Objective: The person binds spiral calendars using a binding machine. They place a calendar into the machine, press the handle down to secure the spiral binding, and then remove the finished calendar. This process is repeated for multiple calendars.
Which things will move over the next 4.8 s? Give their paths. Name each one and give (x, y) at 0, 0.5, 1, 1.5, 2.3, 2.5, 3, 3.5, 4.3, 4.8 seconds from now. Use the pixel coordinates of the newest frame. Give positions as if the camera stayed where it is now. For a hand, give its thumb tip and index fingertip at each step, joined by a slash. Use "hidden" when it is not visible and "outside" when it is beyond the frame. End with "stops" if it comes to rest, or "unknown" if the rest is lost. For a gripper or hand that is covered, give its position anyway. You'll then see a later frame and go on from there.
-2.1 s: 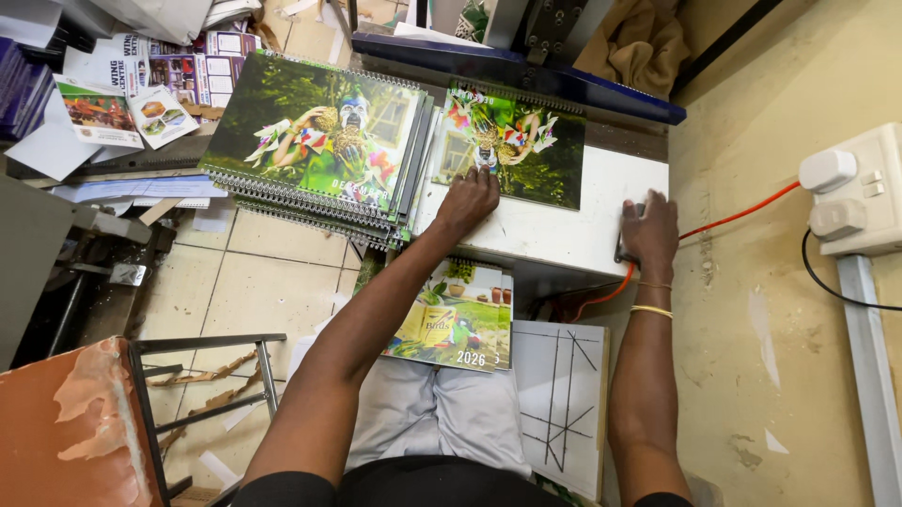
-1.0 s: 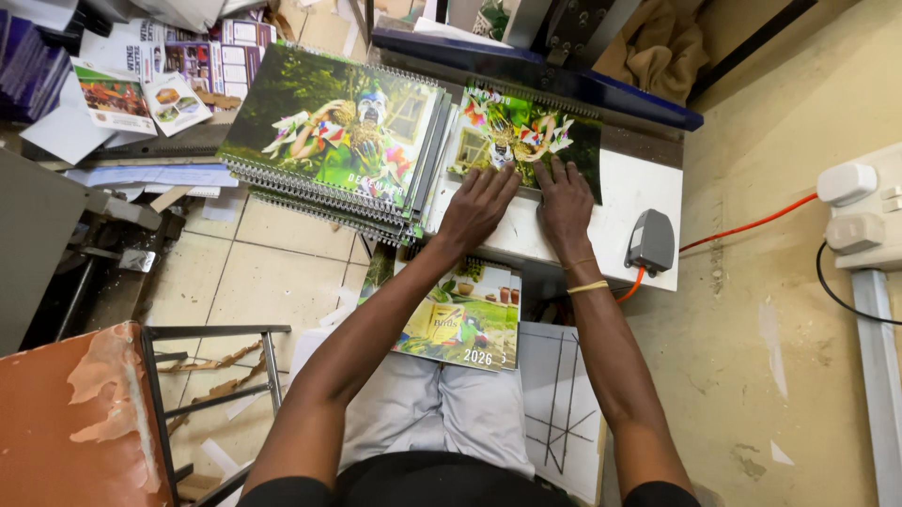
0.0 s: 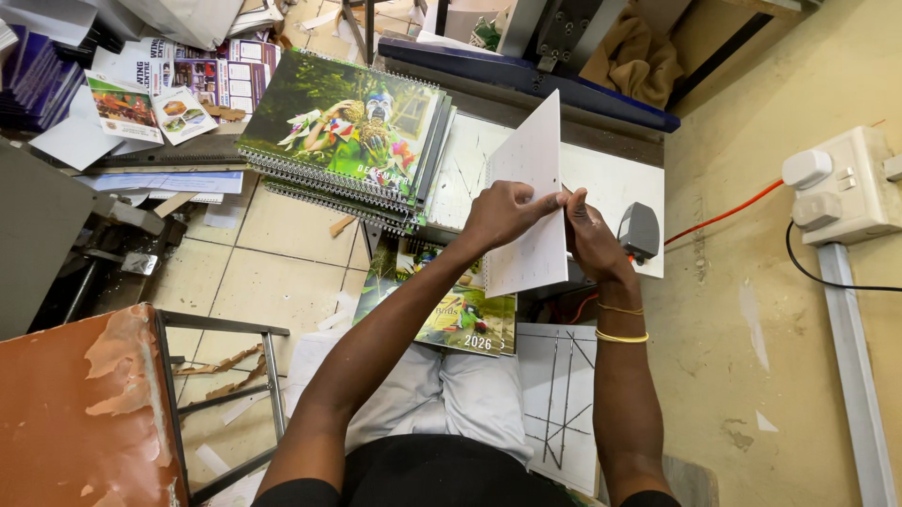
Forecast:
spiral-bound bird calendar: (527, 194) (527, 193) (517, 188) (515, 186) (543, 204) (674, 191) (571, 195) (550, 248) (440, 302) (440, 302)
spiral-bound bird calendar: (340, 125) (340, 125) (340, 125) (340, 125) (340, 125) (340, 125) (340, 125) (340, 125) (341, 122) (367, 162)
left hand: (564, 196)/(521, 218) (550, 202)/(537, 210) (537, 201)/(513, 182) (535, 210)/(512, 180) (473, 208)/(499, 168) (407, 172)/(371, 103) (499, 200)/(489, 175) (502, 199)/(493, 151) (376, 194)/(387, 192) (432, 230)/(427, 205)
right hand: (590, 191)/(548, 187) (586, 200)/(553, 193) (551, 195)/(536, 180) (549, 194)/(536, 177) (591, 211)/(582, 193) (749, 252)/(748, 210) (625, 258)/(644, 229) (569, 315)/(563, 287) (422, 399)/(407, 413) (445, 210)/(431, 196)

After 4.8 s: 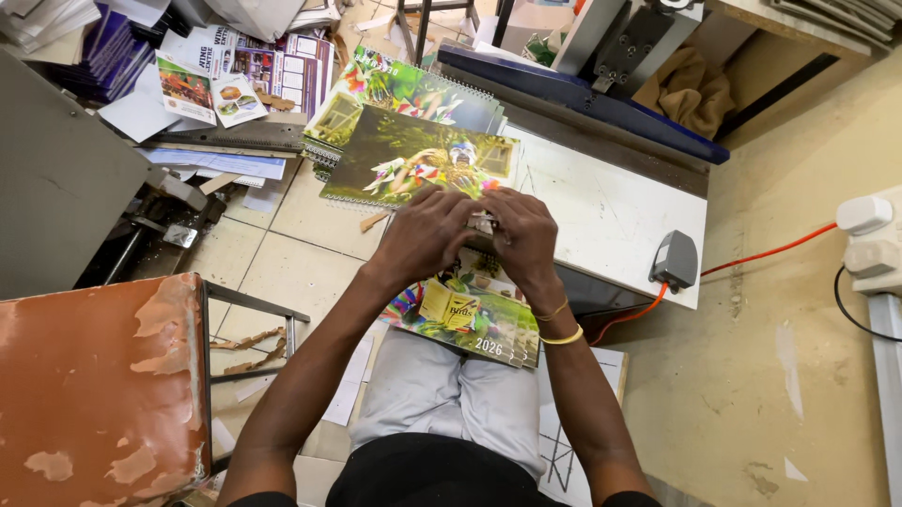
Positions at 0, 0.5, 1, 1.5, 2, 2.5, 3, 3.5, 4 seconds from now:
spiral-bound bird calendar: (420, 162) (596, 206) (598, 201) (595, 206) (559, 190) (560, 166) (565, 164) (562, 160) (556, 160)
left hand: (478, 233)/(475, 208) (562, 161)/(576, 153) (584, 168)/(592, 161) (598, 147)/(602, 144) (539, 131)/(548, 123) (531, 139)/(545, 113) (534, 135)/(545, 106) (541, 212)/(546, 165) (530, 196)/(541, 190)
right hand: (489, 215)/(479, 201) (667, 209)/(670, 199) (653, 199)/(661, 194) (667, 181)/(677, 180) (597, 151)/(603, 155) (605, 134)/(602, 147) (579, 137)/(597, 124) (573, 139)/(593, 127) (550, 187)/(566, 169)

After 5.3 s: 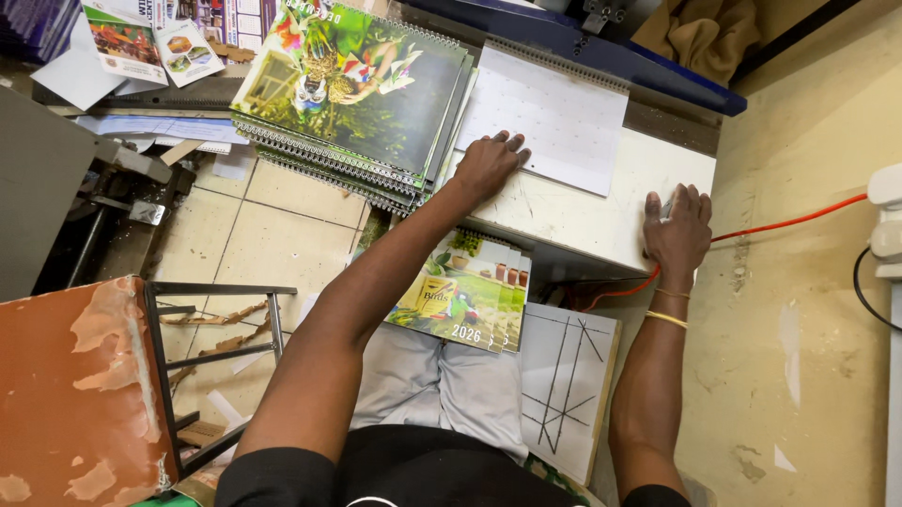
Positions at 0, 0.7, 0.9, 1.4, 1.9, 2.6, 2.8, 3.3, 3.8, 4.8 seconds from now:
spiral-bound bird calendar: (543, 120) (541, 118) (539, 116) (686, 117) (552, 150) (543, 113) stops
left hand: (501, 164)/(524, 153) (502, 166)/(525, 151) (509, 157)/(524, 146) (483, 126)/(493, 122) (496, 109)/(469, 83) (500, 170)/(507, 164) (507, 156)/(512, 156) stops
right hand: (651, 192)/(679, 189) (568, 198)/(548, 195) (550, 143)/(531, 137) (714, 173)/(715, 164) (520, 210)/(507, 184) (519, 169)/(505, 159) (523, 167)/(521, 186) (541, 186)/(551, 169) (543, 172)/(550, 163) (534, 173)/(542, 160)

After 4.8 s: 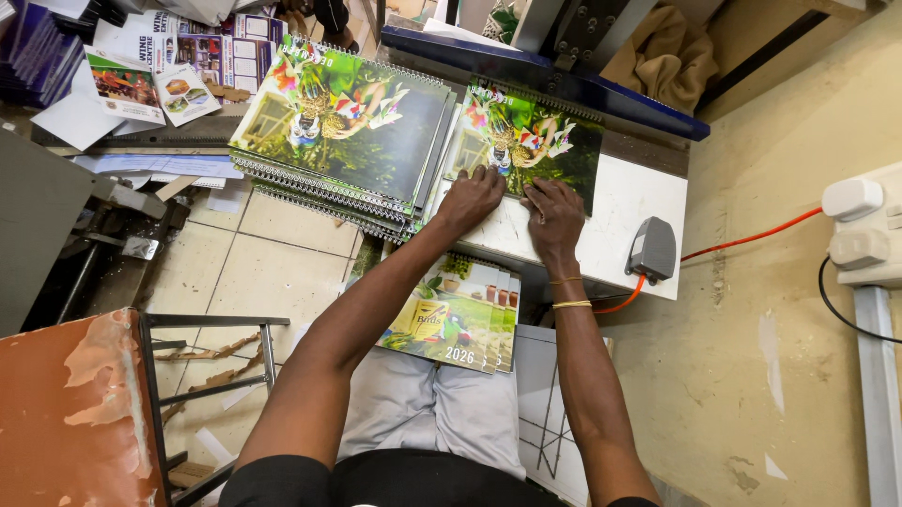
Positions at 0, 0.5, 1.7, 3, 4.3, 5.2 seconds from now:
spiral-bound bird calendar: (524, 144) (524, 146) (530, 151) (622, 259) (595, 280) (610, 256)
left hand: (493, 187)/(499, 180) (491, 188)/(501, 183) (511, 201)/(515, 194) (505, 291)/(503, 269) (492, 283)/(497, 263) (482, 269)/(500, 259)
right hand: (519, 198)/(526, 186) (643, 199)/(663, 190) (540, 194)/(530, 170) (634, 313)/(637, 274) (618, 325)/(626, 287) (631, 317)/(635, 274)

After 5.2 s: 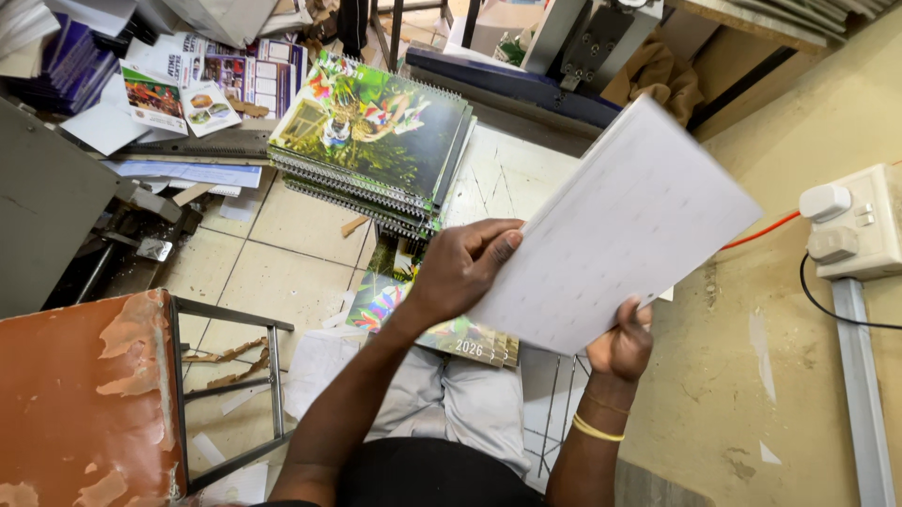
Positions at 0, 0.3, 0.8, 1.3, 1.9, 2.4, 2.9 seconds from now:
spiral-bound bird calendar: (620, 228) (644, 184) (635, 202) (543, 207) (535, 203) (541, 207) (685, 223)
left hand: (514, 230)/(526, 227) (521, 212)/(536, 208) (525, 207)/(518, 169) (566, 202)/(541, 226) (555, 198)/(545, 209) (529, 196)/(544, 193) (488, 162)/(462, 115)
right hand: (638, 290)/(640, 254) (681, 257)/(677, 221) (666, 233)/(665, 211) (559, 210)/(547, 193) (555, 219)/(551, 192) (552, 221)/(548, 191) (741, 292)/(747, 264)

